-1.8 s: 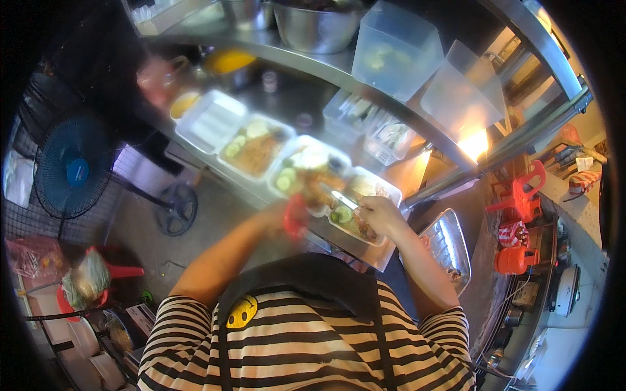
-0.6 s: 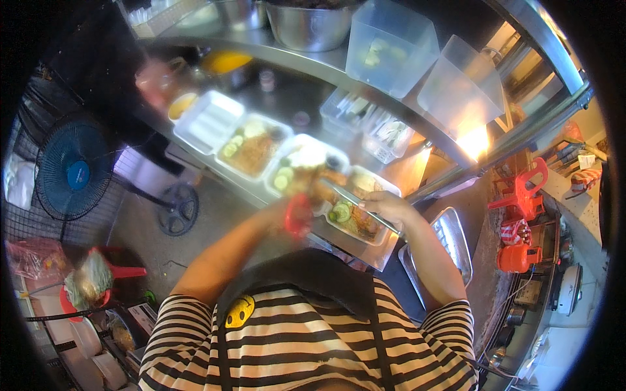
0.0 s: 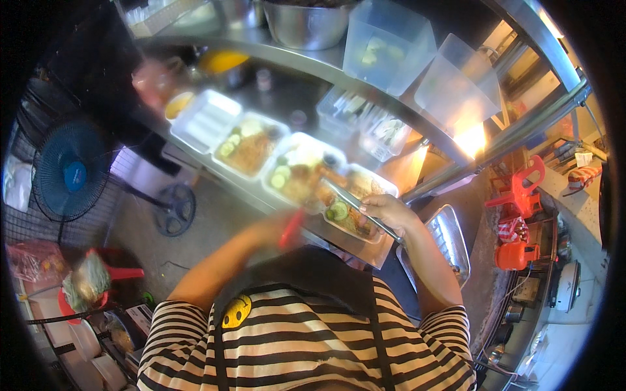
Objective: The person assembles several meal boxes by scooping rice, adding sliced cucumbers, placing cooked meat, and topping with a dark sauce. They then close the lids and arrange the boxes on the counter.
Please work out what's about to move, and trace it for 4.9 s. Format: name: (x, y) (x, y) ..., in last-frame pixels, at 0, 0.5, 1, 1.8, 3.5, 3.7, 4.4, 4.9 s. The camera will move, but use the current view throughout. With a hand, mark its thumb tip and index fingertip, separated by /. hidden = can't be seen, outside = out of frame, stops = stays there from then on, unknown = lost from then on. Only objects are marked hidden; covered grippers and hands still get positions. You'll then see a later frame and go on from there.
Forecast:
red-handled scissors: (292, 225) (298, 218) (296, 219) (291, 220) (284, 222) (284, 221) (274, 217) (260, 228)
metal tongs: (360, 206) (357, 209) (375, 213) (363, 208) (344, 207) (341, 205) (340, 202) (318, 214)
fried chicken piece: (326, 183) (325, 185) (337, 176) (322, 176) (309, 184) stops
left hand: (302, 233)/(303, 226) (307, 232)/(311, 223) (307, 227)/(310, 225) (299, 232)/(305, 224) (292, 232)/(298, 223) (293, 227)/(298, 220) (285, 221)/(284, 219) (269, 233)/(268, 231)
right hand: (361, 209)/(358, 211) (359, 211)/(358, 213) (372, 211)/(368, 214) (363, 208)/(359, 212) (347, 210)/(345, 213) (348, 207)/(347, 210) (337, 208)/(346, 205) (319, 223)/(330, 220)

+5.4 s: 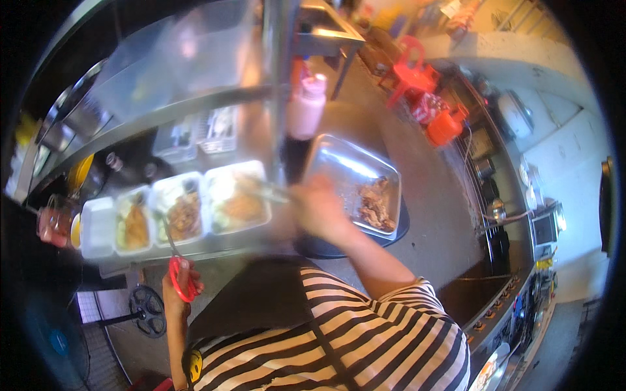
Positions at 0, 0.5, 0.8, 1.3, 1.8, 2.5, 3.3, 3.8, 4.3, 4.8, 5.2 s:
red-handled scissors: (179, 270) (288, 230) (308, 221) (315, 221) (313, 225) (327, 224) (199, 259) (204, 252) (200, 250) (193, 244) (200, 263)
metal tongs: (282, 195) (402, 207) (402, 207) (405, 219) (403, 223) (387, 204) (234, 204) (222, 196) (217, 190) (226, 183) (238, 182)
fried chicken piece: (375, 213) (375, 213) (375, 213) (375, 213) (378, 217) (354, 186) (183, 213) (175, 213) (181, 214) (182, 207) (189, 198)
left hand: (184, 260)/(191, 263) (301, 226)/(294, 234) (323, 219)/(312, 222) (331, 219)/(319, 225) (328, 222)/(315, 230) (328, 227)/(326, 205) (208, 264)/(207, 248) (210, 258)/(208, 246) (211, 255)/(214, 249) (201, 237)/(208, 239) (210, 267)/(211, 249)
right hand: (289, 205)/(293, 193) (402, 210)/(404, 206) (400, 210)/(403, 208) (405, 223)/(409, 222) (404, 229)/(408, 223) (396, 207)/(388, 207) (248, 205)/(244, 198) (232, 194)/(232, 190) (227, 185)/(222, 185) (235, 184)/(237, 180) (247, 179)/(251, 184)

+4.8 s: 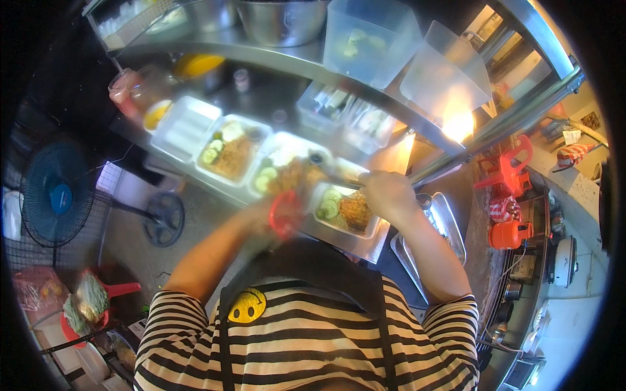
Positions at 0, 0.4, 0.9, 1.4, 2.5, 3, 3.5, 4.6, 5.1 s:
red-handled scissors: (286, 211) (280, 231) (286, 227) (296, 215) (279, 223) (321, 230) (418, 254) (425, 256) (425, 256)
metal tongs: (358, 184) (369, 190) (359, 194) (360, 200) (342, 195) (444, 233) (441, 251) (439, 267) (439, 267)
fried chicken piece: (302, 175) (315, 172) (305, 177) (308, 180) (293, 181) (293, 181) (293, 181) hidden hidden
left hand: (300, 212)/(302, 216) (289, 243)/(296, 224) (297, 234)/(300, 227) (308, 218)/(310, 219) (290, 230)/(290, 226) (345, 241)/(323, 230) (422, 256)/(421, 245) (155, 161)/(164, 160) (138, 146)/(147, 154)
right hand: (367, 191)/(369, 187) (379, 195)/(377, 199) (364, 197)/(364, 203) (365, 201)/(363, 205) (349, 197)/(347, 198) (447, 241)/(444, 236) (438, 260)/(448, 256) (275, 203)/(274, 178) (306, 212)/(291, 217)

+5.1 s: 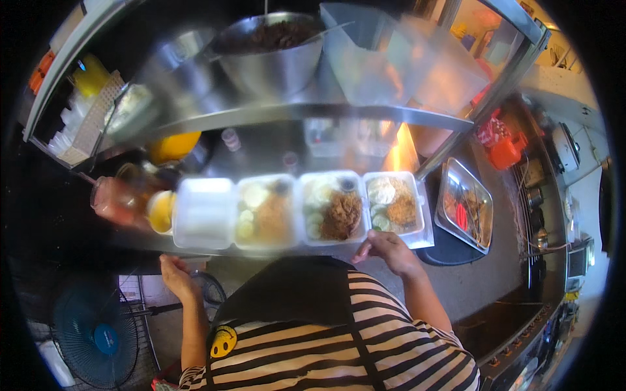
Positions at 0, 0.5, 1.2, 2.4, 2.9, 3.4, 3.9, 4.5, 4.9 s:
small steel pot of dark red sauce: (184, 68) (184, 68) (151, 116) (400, 266) (412, 268) (403, 267) (404, 250) (413, 257) (418, 257)
metal serving spoon: hidden hidden (163, 134) (431, 273) (424, 276) (415, 281) (415, 261) (383, 181) (390, 187)
left hand: (161, 257)/(175, 260) (202, 141)/(193, 126) (118, 155)/(105, 151) (414, 267)/(420, 256) (403, 276)/(415, 262) (394, 288)/(404, 281) (390, 255)/(396, 253) (363, 193)/(364, 184) (358, 201)/(374, 183)
right hand: (368, 236)/(356, 246) (410, 205)/(406, 180) (326, 202)/(313, 181) (438, 290)/(434, 260) (452, 283)/(445, 258) (443, 275)/(435, 255) (439, 261)/(423, 259) (444, 268)/(430, 262) (447, 270)/(435, 263)

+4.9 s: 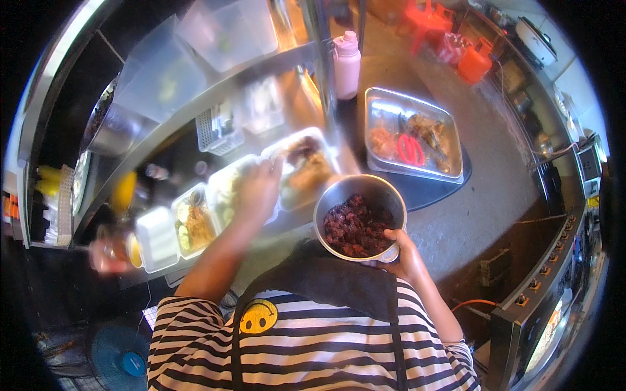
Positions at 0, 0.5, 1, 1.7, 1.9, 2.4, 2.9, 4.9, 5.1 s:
small steel pot of dark red sauce: (360, 218) (349, 223) (343, 227) (340, 212) (343, 213) (363, 216) (358, 213) (366, 212) (347, 215)
metal serving spoon: (296, 154) (353, 209) (346, 236) (329, 214) (297, 163) (290, 150) (288, 151) (283, 164) (335, 221)
left hand: (265, 181)/(276, 158) (321, 220)/(334, 206) (319, 251)/(335, 241) (290, 220)/(299, 213) (273, 178)/(280, 173) (265, 165)/(274, 148) (255, 177)/(265, 162) (261, 190)/(270, 174) (298, 237)/(305, 231)
right hand: (388, 229)/(379, 221) (380, 223)/(373, 209) (376, 228)/(369, 209) (369, 222)/(365, 208) (372, 223)/(370, 210) (391, 227)/(383, 220) (387, 223)/(385, 202) (394, 223)/(393, 205) (375, 222)/(373, 201)

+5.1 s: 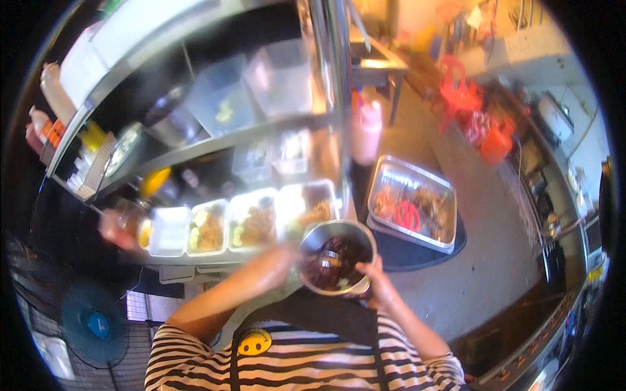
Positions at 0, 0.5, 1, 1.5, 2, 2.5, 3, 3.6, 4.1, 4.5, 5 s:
small steel pot of dark red sauce: (337, 257) (298, 260) (145, 189) (140, 138) stops
metal serving spoon: (326, 259) (296, 278) hidden hidden hidden hidden hidden hidden hidden hidden hidden
white foam clamshell meal box: (198, 229) (198, 229) (198, 229) (198, 229) (198, 229) (198, 229) (201, 229) (201, 229) (207, 229) (215, 226) (216, 228)
left hand: (291, 264)/(298, 261) (262, 257)/(260, 254) (126, 209)/(124, 205) (118, 148)/(121, 149) (202, 295)/(210, 305) (159, 269)/(172, 271) (149, 248)/(166, 245) (150, 247)/(165, 242) (171, 235)/(180, 232) (192, 224)/(203, 228) (199, 222)/(210, 224)
right hand: (359, 265)/(363, 251) (326, 259)/(317, 255) (243, 255)/(238, 248) (289, 283)/(294, 276) (319, 287)/(309, 283) (231, 248)/(232, 240) (227, 237)/(237, 230) (188, 239)/(188, 237) (240, 296)/(236, 290) (229, 233)/(232, 236) (233, 234)/(231, 239)

